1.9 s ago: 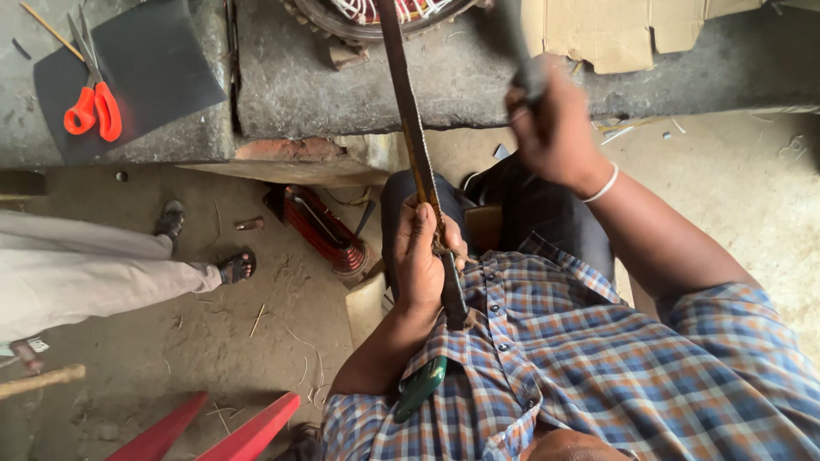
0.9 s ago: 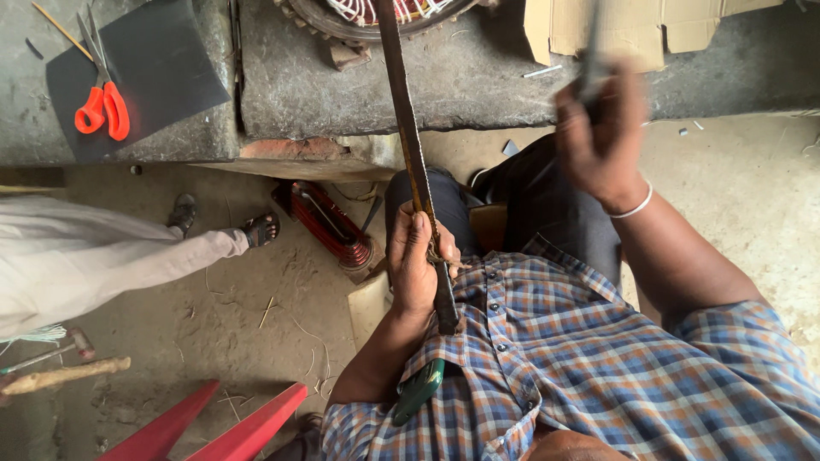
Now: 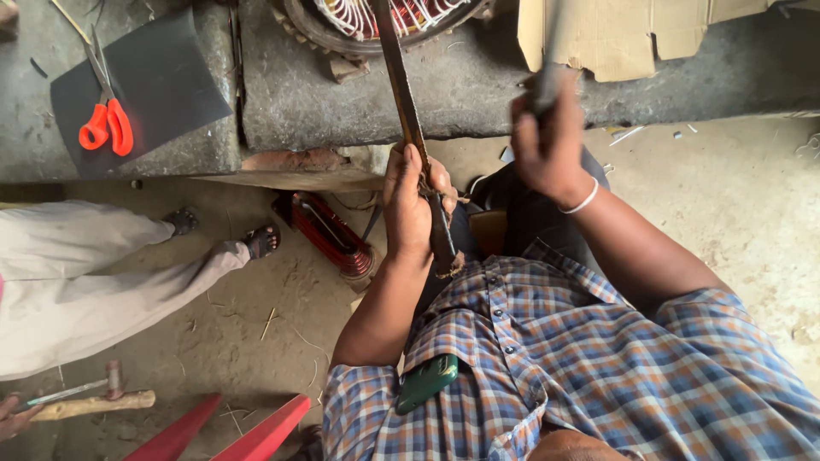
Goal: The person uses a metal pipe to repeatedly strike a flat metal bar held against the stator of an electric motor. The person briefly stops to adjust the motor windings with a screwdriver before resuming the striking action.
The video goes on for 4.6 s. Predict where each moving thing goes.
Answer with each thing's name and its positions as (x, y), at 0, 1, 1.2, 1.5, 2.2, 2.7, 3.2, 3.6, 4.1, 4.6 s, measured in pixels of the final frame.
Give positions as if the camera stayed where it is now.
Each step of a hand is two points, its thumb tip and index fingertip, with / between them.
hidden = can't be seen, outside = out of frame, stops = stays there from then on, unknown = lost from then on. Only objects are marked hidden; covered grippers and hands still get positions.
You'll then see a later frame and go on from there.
flat metal saw-blade bar with yellow paint: (402, 92) (407, 61) (407, 59) (407, 54) (406, 73) (410, 133) (434, 127) (436, 131) (435, 130) (430, 124)
grey metal pipe: (556, 32) (621, 46) (454, 77) (612, 51) (550, 42) (485, 76) (556, 47) (566, 36) (662, 37) (692, 32)
left hand: (406, 150)/(425, 149) (414, 109)/(427, 115) (409, 101)/(425, 106) (413, 93)/(425, 103) (414, 125)/(432, 130) (421, 200)/(438, 194) (449, 187)/(460, 186) (457, 192)/(466, 189) (450, 190)/(465, 184) (437, 181)/(460, 184)
right hand: (521, 112)/(535, 92) (548, 91)/(569, 75) (487, 145)/(488, 116) (541, 98)/(557, 76) (516, 117)/(524, 96) (504, 139)/(510, 121) (535, 120)/(548, 109) (546, 113)/(556, 96) (588, 92)/(595, 70) (590, 82)/(617, 53)

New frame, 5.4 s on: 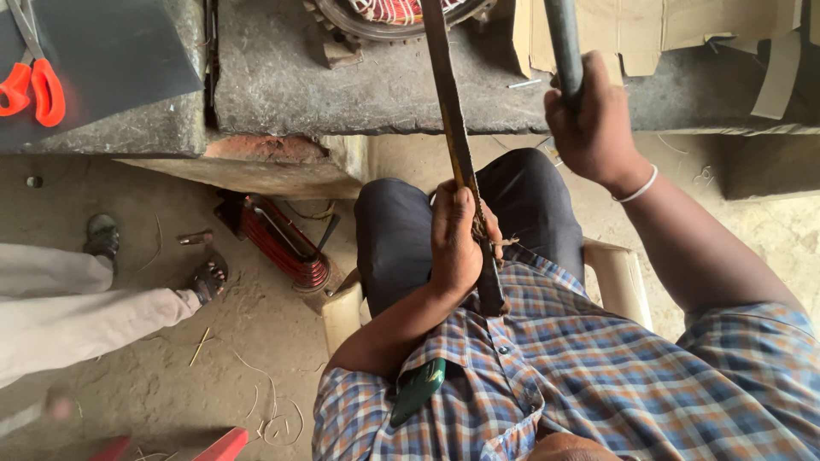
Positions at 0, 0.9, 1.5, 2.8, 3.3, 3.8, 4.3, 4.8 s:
flat metal saw-blade bar with yellow paint: (454, 128) (437, 79) (432, 59) (426, 40) (428, 38) (433, 33) (437, 25) (431, 29)
grey metal pipe: (564, 38) (487, 51) (527, 20) (645, 4) (639, 1) (674, 1) (604, 0) outside
left hand: (462, 193)/(477, 194) (437, 132)/(455, 146) (437, 109)/(456, 120) (432, 95)/(452, 102) (431, 87)/(452, 90) (438, 77)/(454, 81) (447, 72)/(457, 74) (434, 65)/(451, 72)
right hand: (553, 98)/(568, 85) (525, 94)/(533, 82) (545, 79)/(558, 68) (576, 51)/(591, 37) (580, 54)/(598, 40) (584, 49)/(604, 32) (571, 63)/(581, 48) (592, 48)/(609, 22)

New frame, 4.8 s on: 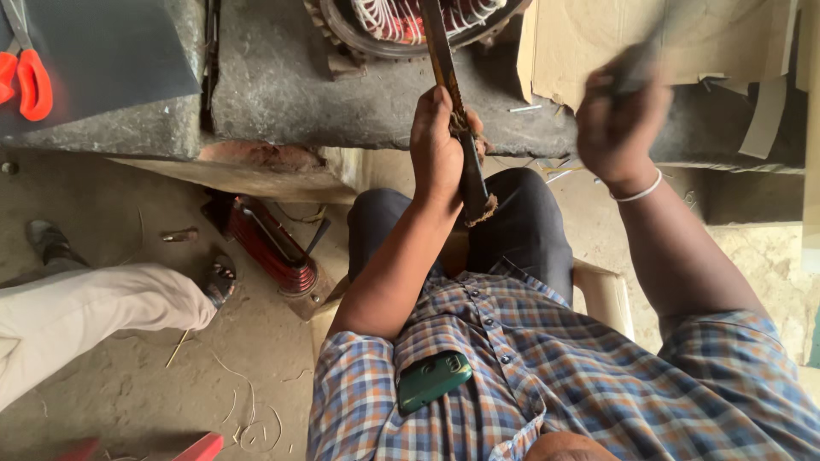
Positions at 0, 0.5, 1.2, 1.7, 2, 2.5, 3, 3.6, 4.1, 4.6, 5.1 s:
flat metal saw-blade bar with yellow paint: (439, 54) (442, 62) (444, 65) (449, 60) (443, 51) (445, 64) (444, 66) (449, 71) (440, 61) (429, 72) (444, 118)
grey metal pipe: (656, 32) (710, 56) (496, 77) (496, 75) (686, 67) (552, 65) (681, 87) (669, 70) (683, 76) (502, 80) (538, 190)
left hand: (441, 90)/(457, 97) (443, 100)/(461, 106) (446, 108)/(459, 116) (452, 103)/(463, 103) (443, 92)/(458, 94) (447, 107)/(459, 109) (444, 103)/(456, 106) (453, 111)/(461, 114) (441, 97)/(453, 99) (431, 121)/(448, 116) (448, 179)/(458, 179)
right hand: (597, 85)/(615, 62) (610, 81)/(633, 66) (523, 135)/(533, 116) (522, 128)/(533, 112) (588, 94)/(604, 86) (541, 115)/(555, 105) (581, 104)/(596, 97) (599, 114)/(621, 90) (605, 102)/(626, 87) (516, 125)/(528, 107) (516, 206)/(526, 199)

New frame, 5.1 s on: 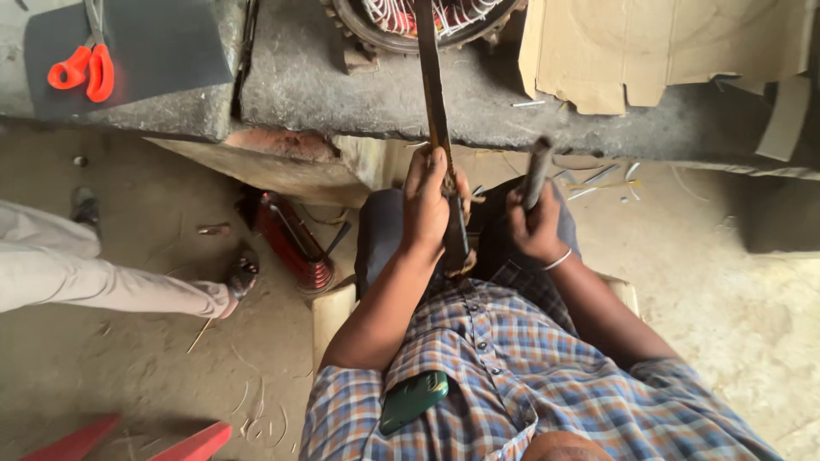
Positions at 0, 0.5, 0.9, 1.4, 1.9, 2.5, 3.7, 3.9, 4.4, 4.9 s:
flat metal saw-blade bar with yellow paint: (434, 96) (436, 116) (446, 130) (474, 139) (491, 166) (428, 129) (429, 46) (432, 45) (431, 42) (453, 73)
grey metal pipe: (534, 179) (567, 156) (572, 153) (573, 142) (579, 158) (516, 146) (473, 77) (534, 63) (494, 81) (522, 75)
left hand: (437, 154)/(448, 157) (433, 152)/(447, 156) (455, 175)/(462, 161) (479, 176)/(485, 167) (495, 196)/(501, 191) (428, 180)/(442, 169) (425, 86)/(438, 88) (432, 88)/(445, 85) (427, 87)/(440, 87) (456, 123)/(465, 128)
right hand: (513, 195)/(522, 187) (539, 187)/(548, 177) (541, 183)/(551, 180) (544, 186)/(564, 162) (555, 189)/(572, 176) (515, 189)/(528, 163) (491, 138)/(499, 112) (527, 119)/(533, 100) (518, 111)/(526, 93) (506, 136)/(519, 122)

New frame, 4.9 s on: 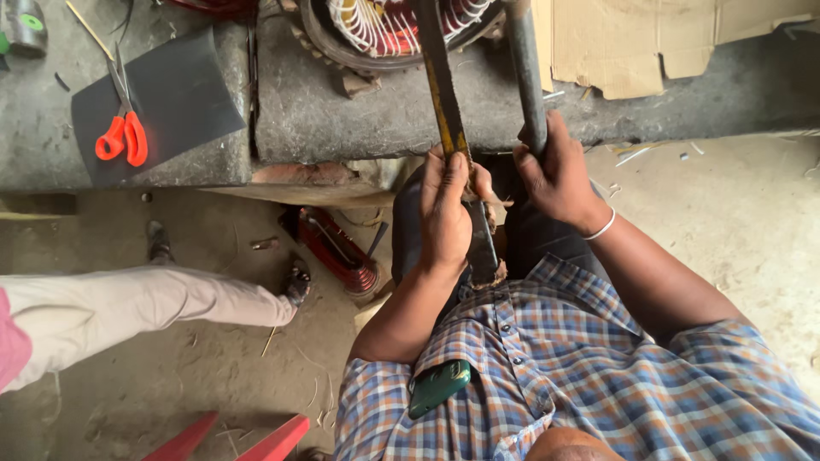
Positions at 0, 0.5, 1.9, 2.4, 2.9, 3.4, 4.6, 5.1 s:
flat metal saw-blade bar with yellow paint: (446, 105) (431, 109) (423, 85) (424, 75) (420, 73) (422, 103) (413, 160) (402, 158)
grey metal pipe: (528, 79) (516, 94) (614, 91) (614, 90) (464, 92) (565, 70) (448, 118) (514, 170)
left hand: (457, 157)/(468, 159) (445, 155)/(453, 149) (427, 114)/(441, 113) (431, 106)/(442, 108) (423, 102)/(436, 110) (429, 148)/(442, 155) (418, 214)/(430, 213) (404, 261)/(402, 261)
right hand: (520, 147)/(532, 131) (506, 157)/(515, 145) (525, 123)/(537, 101) (526, 115)/(546, 92) (499, 152)/(499, 124) (519, 130)/(526, 112) (475, 179)/(474, 148) (511, 193)/(517, 186)

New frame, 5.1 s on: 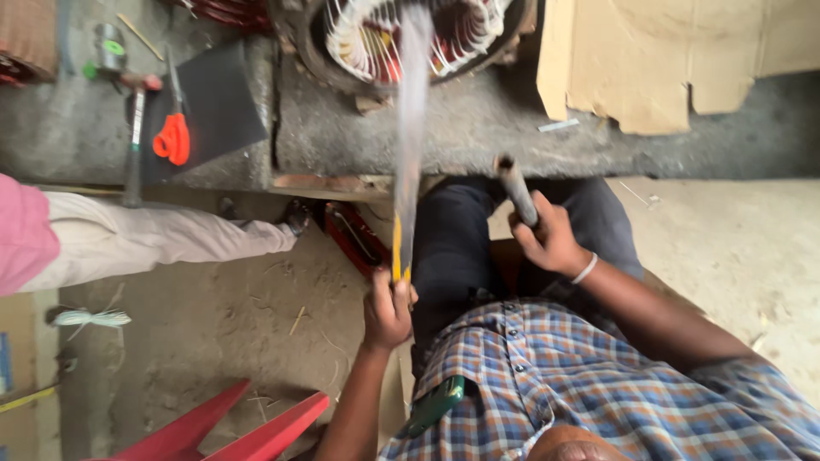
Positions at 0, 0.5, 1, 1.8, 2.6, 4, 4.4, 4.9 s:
flat metal saw-blade bar with yellow paint: (407, 179) (440, 232) (433, 236) (430, 253) (441, 253) (417, 262) (498, 208) (563, 116)
grey metal pipe: (520, 199) (535, 179) (534, 182) (537, 186) (538, 185) (555, 171) (662, 60) (608, 33)
left hand: (402, 282)/(401, 280) (417, 305)/(406, 297) (430, 311)/(407, 298) (405, 304)/(404, 293) (404, 318)/(403, 301) (417, 319)/(406, 297) (438, 292)/(425, 258) (535, 215)/(525, 158)
right hand: (515, 222)/(521, 215) (517, 202)/(531, 201) (517, 208)/(526, 206) (526, 203)/(542, 201) (519, 202)/(530, 202) (544, 199)/(532, 187) (615, 156)/(654, 91) (639, 109)/(670, 71)

